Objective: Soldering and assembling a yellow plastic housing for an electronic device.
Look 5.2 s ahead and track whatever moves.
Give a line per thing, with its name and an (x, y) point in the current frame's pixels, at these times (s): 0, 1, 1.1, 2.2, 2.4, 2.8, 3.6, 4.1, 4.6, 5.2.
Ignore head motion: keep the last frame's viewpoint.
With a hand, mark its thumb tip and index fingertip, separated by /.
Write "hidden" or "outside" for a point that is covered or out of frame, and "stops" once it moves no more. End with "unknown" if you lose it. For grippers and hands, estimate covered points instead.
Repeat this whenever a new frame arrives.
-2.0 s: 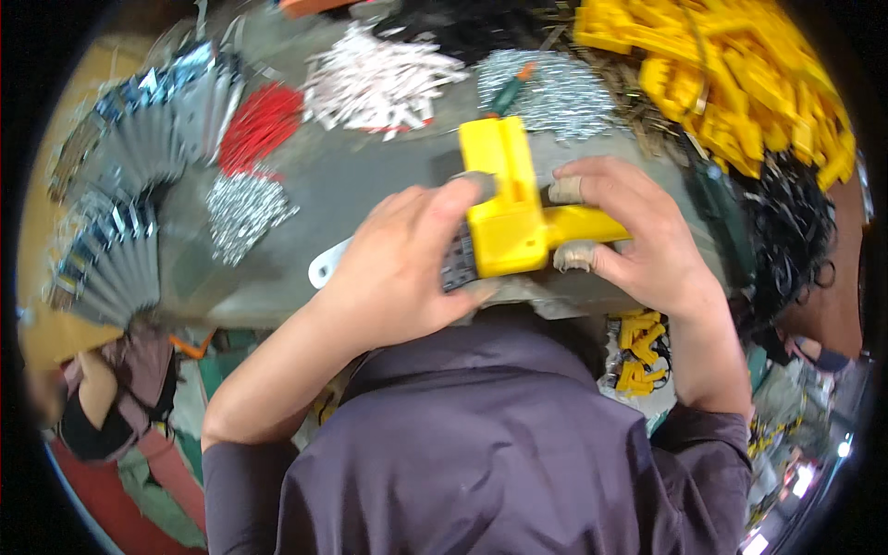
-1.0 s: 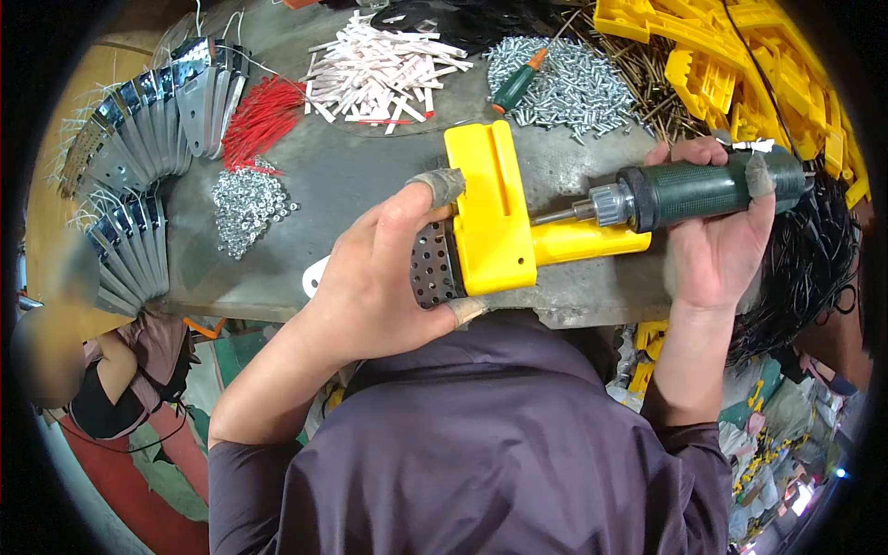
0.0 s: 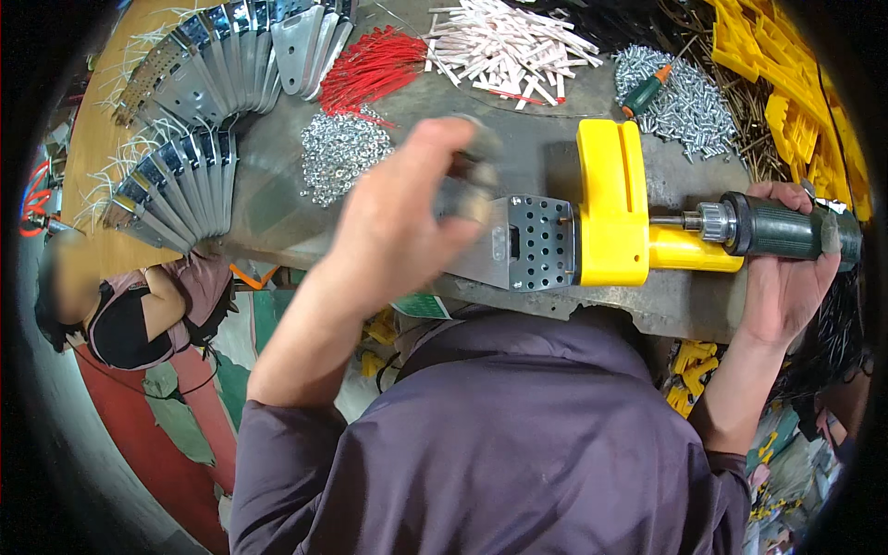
yellow plastic housing with metal heating plate: (612, 240) (611, 238) (611, 238) (603, 231) (603, 231) (605, 233) (605, 230) (535, 200) (491, 182) (483, 186)
dark green electric screwdriver: (771, 229) (770, 234) (770, 234) (783, 276) (773, 271) (770, 271) (771, 279) (771, 210) (777, 256) (777, 256)
left hand: (462, 192)/(471, 141) (532, 219)/(553, 167) (529, 212)/(550, 166) (361, 190)/(374, 151) (387, 182)/(398, 152) (541, 268)/(564, 215) (536, 271)/(527, 255) (485, 253)/(479, 192) (416, 183)/(415, 136) (416, 187)/(418, 138)
right hand: (830, 235)/(808, 200) (831, 246)/(809, 211) (831, 247)/(809, 212) (840, 308)/(821, 257) (830, 297)/(810, 251) (826, 291)/(807, 251) (827, 298)/(804, 263) (761, 253)/(791, 221) unknown

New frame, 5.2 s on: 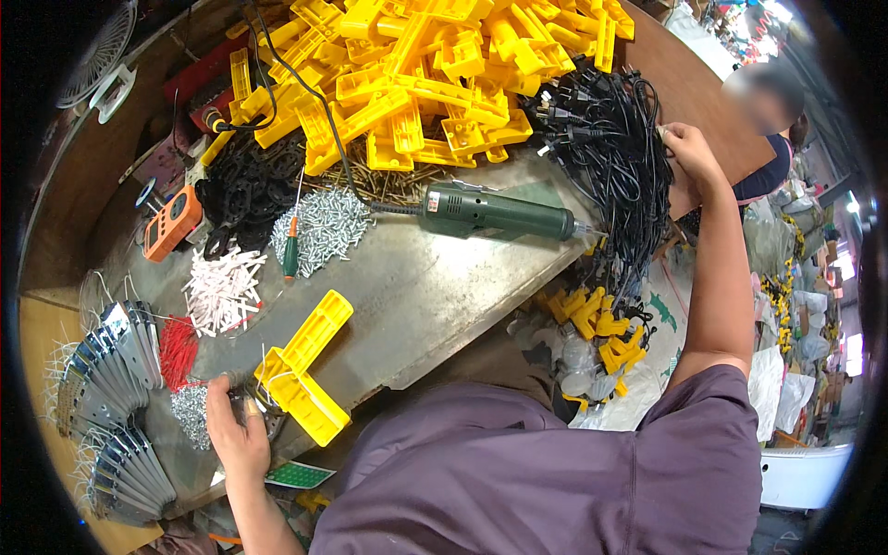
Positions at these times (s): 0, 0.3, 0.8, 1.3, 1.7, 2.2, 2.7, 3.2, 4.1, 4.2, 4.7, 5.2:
black power cord: (663, 139) (670, 138) (671, 96) (697, 100) (701, 111) (717, 53) (728, 47) (342, 210) (365, 251) (360, 257) (360, 269) (360, 273)
left hand: (244, 407)/(224, 378) (241, 408)/(224, 380) (239, 406)/(223, 380) (239, 405)/(218, 379) (238, 401)/(205, 376) (238, 399)/(206, 373) (268, 407)/(187, 360) (357, 443)/(338, 386) (248, 304)/(238, 278) (243, 313)/(228, 286) (293, 387)/(249, 349) (291, 390)/(242, 353)
right hand: (657, 130)/(656, 135) (672, 110)/(668, 118) (674, 98)/(664, 96) (705, 98)/(693, 89) (708, 94)/(697, 95) (718, 51)/(710, 43) unknown

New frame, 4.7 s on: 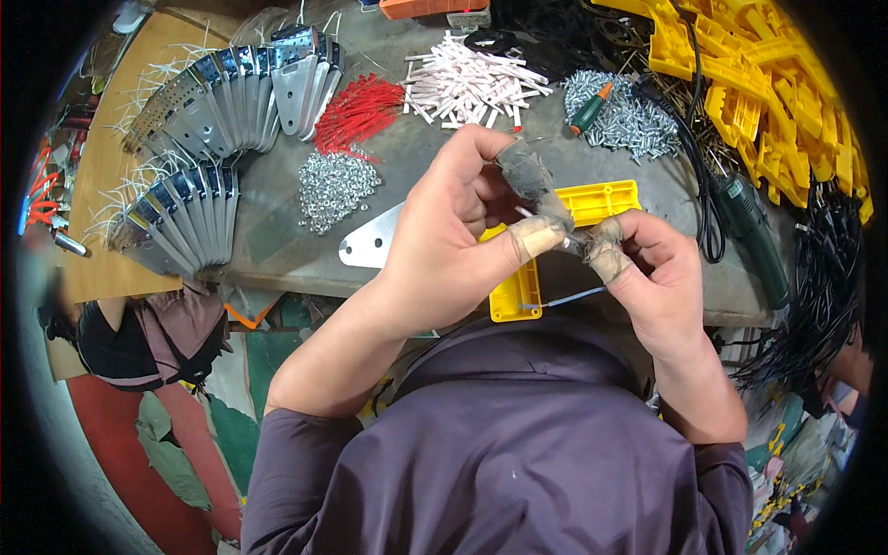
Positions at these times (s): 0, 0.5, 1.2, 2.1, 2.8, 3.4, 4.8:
white insulating sleeve: (534, 218) (539, 226) (559, 272) hidden (652, 327) (638, 327) (610, 341)
white insulating sleeve: hidden hidden hidden hidden (559, 120) (553, 199) hidden
left hand: (560, 249)/(528, 167) (560, 251)/(511, 163) (543, 272)/(541, 190) (496, 142)/(497, 103) (547, 120)/(540, 72) (567, 222)/(525, 143) (474, 316)/(494, 272)
right hand: (593, 261)/(589, 249) (603, 267)/(614, 252) (549, 302)/(568, 222) (606, 253)/(609, 286) (631, 253)/(622, 246) (625, 254)/(614, 251) (596, 299)/(592, 287)

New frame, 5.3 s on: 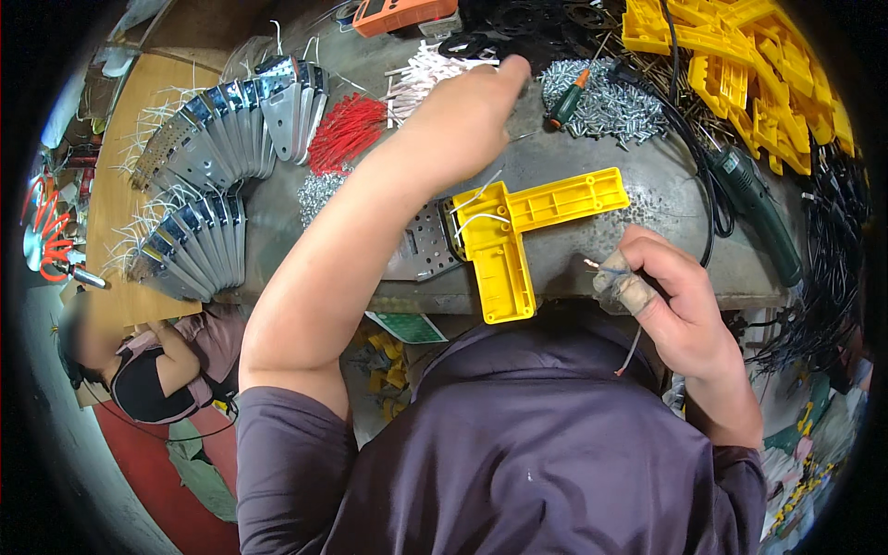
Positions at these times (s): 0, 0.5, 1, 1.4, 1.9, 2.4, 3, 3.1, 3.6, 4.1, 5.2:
black power cord: (712, 183) (715, 181) (721, 179) (720, 181) (721, 179) (714, 180) (681, 172) (679, 172) (650, 166) (638, 166) (636, 164)
white insulating sleeve: (634, 343) (656, 331) (605, 264) (620, 263) (639, 262) (640, 279) (637, 308) (631, 307) hidden hidden hidden
indicator light with red leads: (507, 140) (561, 157) (618, 180) (647, 184) (641, 193) (577, 213) (493, 201) (481, 200) (428, 196) (435, 194) (426, 213)
left hand: (499, 113)/(514, 77) (495, 109)/(511, 68) (556, 134)/(523, 89) (576, 225)/(572, 171) (575, 234)/(561, 154) (582, 241)/(546, 149) (476, 231)/(489, 167) (481, 230)/(494, 169) (465, 228)/(443, 148) (472, 230)/(451, 146) (484, 227)/(444, 153)
right hand: (621, 288)/(612, 280) (641, 260)/(626, 257) (612, 207)/(610, 153) (620, 214)/(618, 190) (635, 217)/(629, 195) (641, 228)/(638, 197) (614, 241)/(607, 212) (611, 236)/(603, 210) (538, 225)/(519, 187) (536, 227)/(521, 192) (526, 232)/(516, 200)

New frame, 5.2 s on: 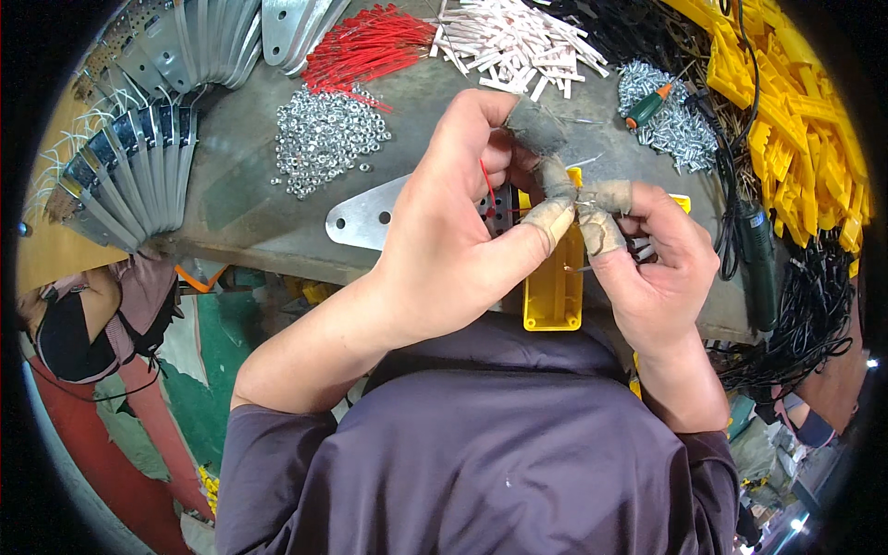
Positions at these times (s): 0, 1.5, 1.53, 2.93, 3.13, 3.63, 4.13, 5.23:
black power cord: (727, 215) (733, 224) (731, 223) (733, 216) (733, 216) (733, 216) (734, 203) (732, 187)
indicator light with red leads: (488, 183) (550, 175) (539, 190) (574, 182) (577, 184) hidden hidden (554, 205)
left hand: (564, 223)/(540, 116) (547, 216)/(573, 134) (547, 212)/(575, 128) (541, 181)/(558, 100) (547, 189)/(552, 100) (566, 187)/(575, 95) (565, 195)/(562, 108) (554, 219)/(586, 136)
right hand: (590, 236)/(594, 199) (596, 244)/(603, 209) (597, 239)/(605, 204) (626, 246)/(645, 212) (629, 208)/(627, 149) (632, 208)/(624, 176) (624, 227)/(626, 201) (605, 198)/(616, 186)

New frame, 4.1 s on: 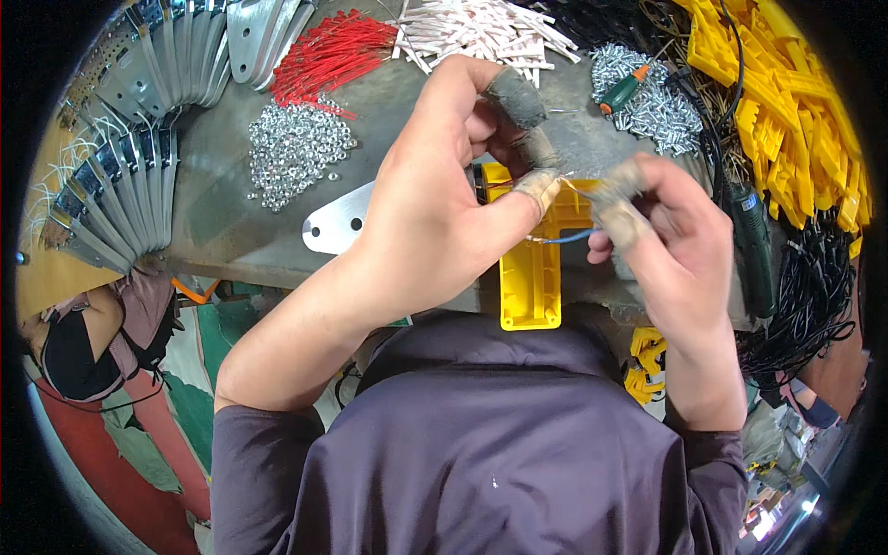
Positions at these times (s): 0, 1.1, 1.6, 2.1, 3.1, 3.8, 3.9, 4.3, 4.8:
black power cord: (720, 187) (717, 170) (715, 182) (721, 200) (729, 169) stops
indicator light with red leads: hidden (526, 200) (527, 184) (528, 169) (509, 171) stops
black and orange soldering iron: hidden hidden hidden hidden hidden outside hidden (778, 247) (766, 247)
silver solder wire: hidden hidden hidden hidden hidden (337, 19) (324, 42) (331, 48) (343, 53)
left hand: (533, 190)/(522, 99) (523, 217)/(548, 126) (537, 210)/(552, 108) (537, 189)/(557, 107) (530, 109)/(512, 40) (475, 121)/(483, 58) (443, 139)/(442, 96) (466, 161)/(447, 122) (465, 156)/(451, 107)
right hand: (599, 220)/(601, 191) (575, 190)/(589, 176) (587, 223)/(590, 194) (605, 197)/(602, 168) (681, 239)/(687, 179) outside unknown

